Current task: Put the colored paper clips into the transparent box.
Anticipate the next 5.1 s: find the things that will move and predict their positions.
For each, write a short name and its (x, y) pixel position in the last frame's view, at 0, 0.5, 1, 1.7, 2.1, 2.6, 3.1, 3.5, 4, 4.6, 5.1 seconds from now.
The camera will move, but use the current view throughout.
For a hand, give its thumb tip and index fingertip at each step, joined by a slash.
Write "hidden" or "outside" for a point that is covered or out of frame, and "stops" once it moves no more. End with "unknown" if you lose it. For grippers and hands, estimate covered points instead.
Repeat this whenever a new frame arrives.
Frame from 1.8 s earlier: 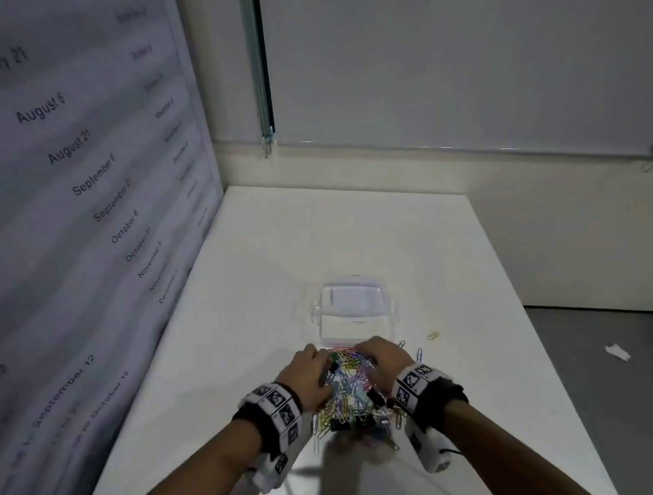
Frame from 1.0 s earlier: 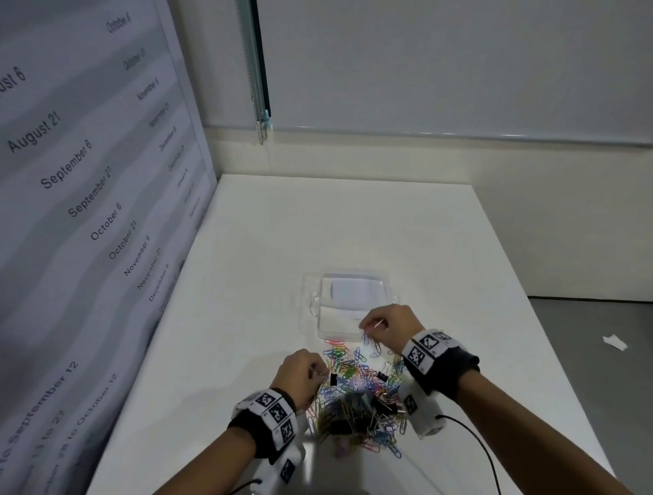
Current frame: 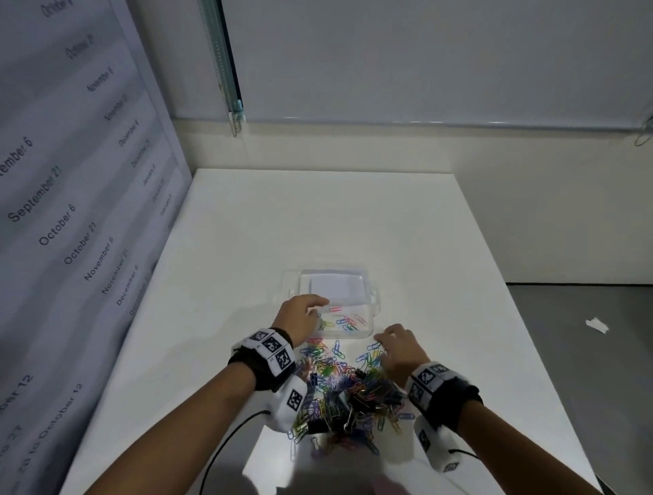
colored paper clips: (345, 388) (340, 387) (340, 392) (340, 392) (340, 392) (333, 390) (321, 425) stops
left hand: (311, 309)/(326, 302) (328, 373)/(333, 344) (322, 342)/(324, 342) (305, 313)/(320, 300) (329, 371)/(327, 346) (324, 374)/(327, 362) (319, 340)/(320, 337) (310, 304)/(318, 303) (295, 314)/(309, 303) (307, 314)/(321, 306) (305, 413)/(298, 352)
right hand: (384, 353)/(376, 334) (347, 368)/(346, 360) (366, 387)/(366, 368) (361, 305)/(353, 303) (350, 333)/(336, 343) (344, 381)/(338, 367) (360, 317)/(344, 323) (354, 310)/(344, 307) (340, 384)/(316, 351) (350, 331)/(345, 332) (346, 372)/(339, 351)

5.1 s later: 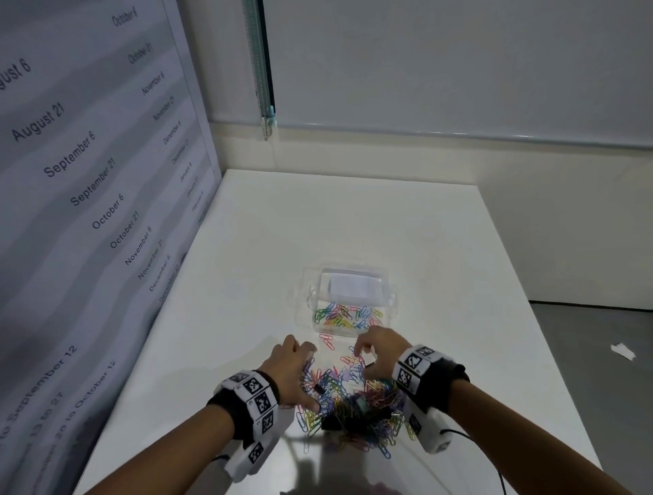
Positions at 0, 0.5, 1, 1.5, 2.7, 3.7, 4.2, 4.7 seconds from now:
colored paper clips: (347, 396) (347, 396) (347, 396) (347, 396) (347, 396) (347, 396) (360, 392) (355, 400)
left hand: (320, 408)/(316, 349) (329, 379)/(329, 373) (305, 356)/(316, 363) (327, 397)/(328, 359) (325, 387)/(325, 375) (333, 304)/(339, 296) (336, 407)/(340, 356) (331, 369)/(336, 365)
right hand: (363, 371)/(355, 350) (364, 367)/(359, 366) (355, 390)/(355, 376) (372, 317)/(370, 314) (355, 347)/(356, 348) (393, 337)/(381, 343) (377, 393)/(365, 360) (369, 394)/(362, 362)

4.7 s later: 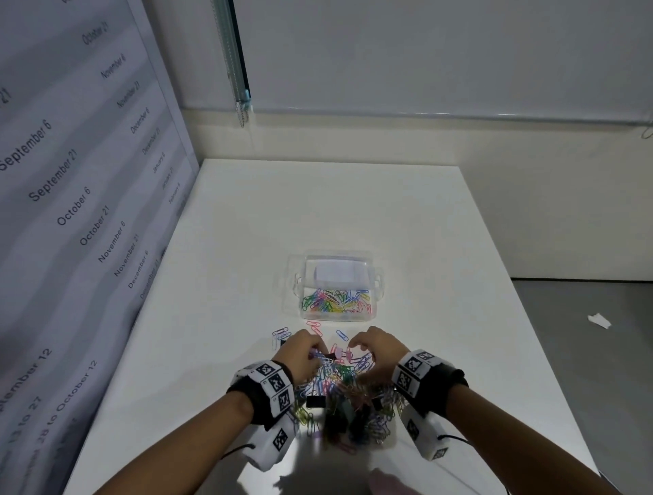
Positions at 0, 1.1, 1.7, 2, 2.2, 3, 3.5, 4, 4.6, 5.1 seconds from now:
colored paper clips: (342, 383) (341, 388) (342, 386) (347, 390) (347, 390) (347, 390) (349, 378) (355, 402) stops
left hand: (319, 355)/(324, 350) (300, 401)/(305, 351) (313, 362)/(320, 354) (306, 351)/(311, 350) (303, 339)/(310, 339) (328, 317)/(341, 310) (337, 390)/(346, 348) (347, 381)/(346, 354) (332, 355)/(344, 354) (321, 285)/(331, 280)
right hand: (358, 377)/(350, 346) (360, 308)/(349, 308) (349, 368)/(349, 359) (366, 347)/(362, 341) (366, 322)/(361, 319) (376, 296)/(359, 283) (357, 387)/(353, 340) (366, 346)/(359, 345) (370, 288)/(356, 288) (362, 377)/(362, 338)

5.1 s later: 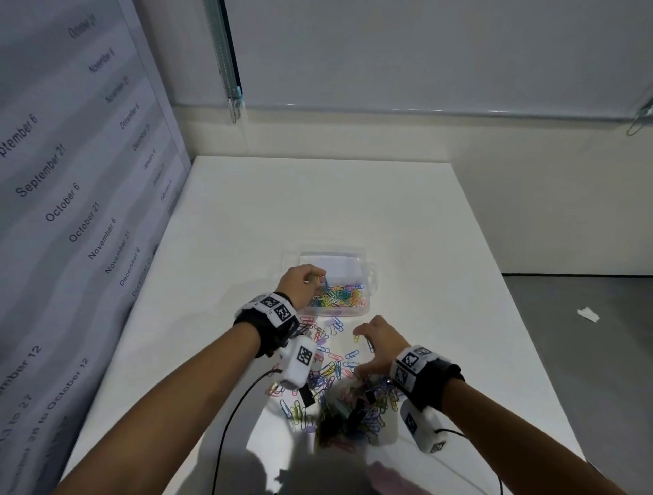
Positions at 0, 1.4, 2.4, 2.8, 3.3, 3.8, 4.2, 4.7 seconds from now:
mint green binder clip: hidden hidden (331, 400) (331, 400) (331, 400) (331, 400) (323, 389) (312, 375)
left hand: (314, 280)/(324, 275) (321, 366)/(321, 361) (311, 279)/(318, 276) (306, 280)/(316, 277) (295, 293)/(313, 280) (313, 352)/(321, 341) (339, 420)/(334, 385) (318, 383)/(317, 365)
right hand: (355, 370)/(355, 332) (353, 334)/(347, 325) (342, 292)/(338, 291) (341, 263)/(339, 266) (347, 262)/(343, 264) (345, 292)/(338, 294) (366, 383)/(361, 369) (385, 378)/(374, 368)

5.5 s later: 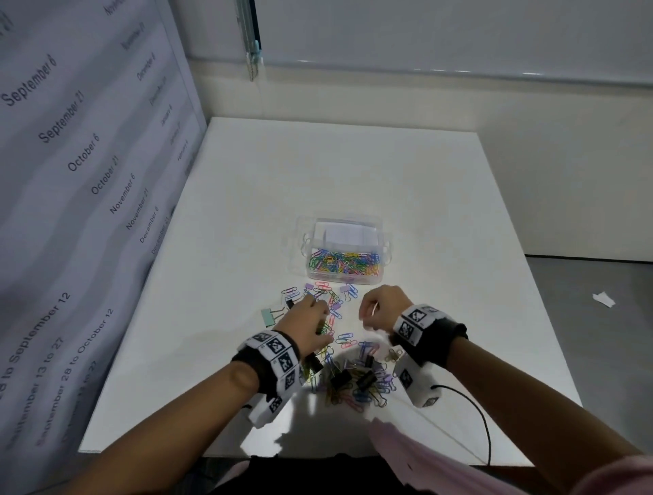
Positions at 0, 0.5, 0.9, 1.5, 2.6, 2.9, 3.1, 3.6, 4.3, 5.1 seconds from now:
colored paper clips: (357, 374) (357, 374) (357, 374) (357, 374) (357, 374) (357, 374) (357, 374) (343, 328) (365, 374) (365, 374)
left hand: (334, 337)/(327, 312) (327, 328)/(331, 321) (320, 323)/(324, 315) (316, 300)/(324, 298) (311, 313)/(317, 298) (301, 345)/(299, 318) (296, 351)/(297, 312) (329, 335)/(340, 321) (339, 335)/(344, 323) (335, 344)/(341, 321)
right hand: (371, 319)/(363, 320) (362, 256)/(355, 249) (340, 363)/(339, 312) (361, 319)/(356, 318) (367, 321)/(358, 307) (340, 346)/(336, 328) (323, 348)/(318, 318) (338, 353)/(341, 332) (367, 292)/(363, 289) (359, 360)/(352, 311)

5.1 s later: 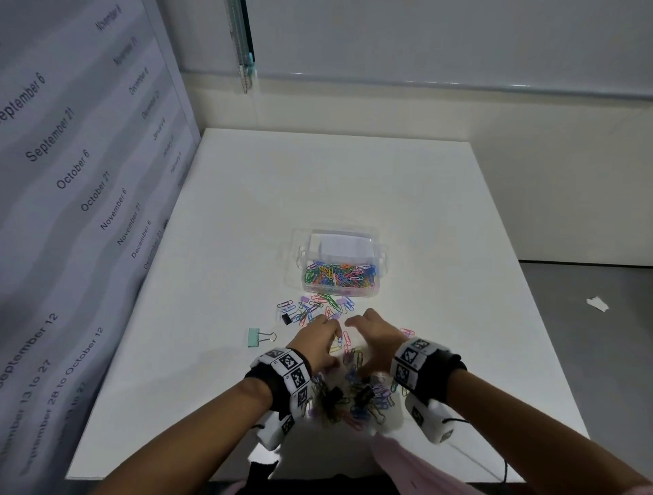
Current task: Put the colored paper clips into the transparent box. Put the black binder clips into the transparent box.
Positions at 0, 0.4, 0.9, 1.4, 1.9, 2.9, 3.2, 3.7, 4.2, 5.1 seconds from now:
left hand: (332, 359)/(337, 335) (331, 348)/(333, 342) (327, 348)/(335, 345) (333, 329)/(341, 334) (319, 271)/(334, 261) (335, 344)/(344, 344) (334, 346)/(341, 329) (335, 347)/(335, 347) (325, 264)/(332, 262) (350, 368)/(351, 361)
right hand: (357, 375)/(348, 324) (353, 356)/(349, 351) (362, 279)/(355, 277) (375, 272)/(361, 272) (364, 364)/(359, 344) (377, 290)/(361, 295) (381, 270)/(363, 265) (385, 332)/(375, 323) (407, 363)/(400, 355) (402, 390)/(396, 357)

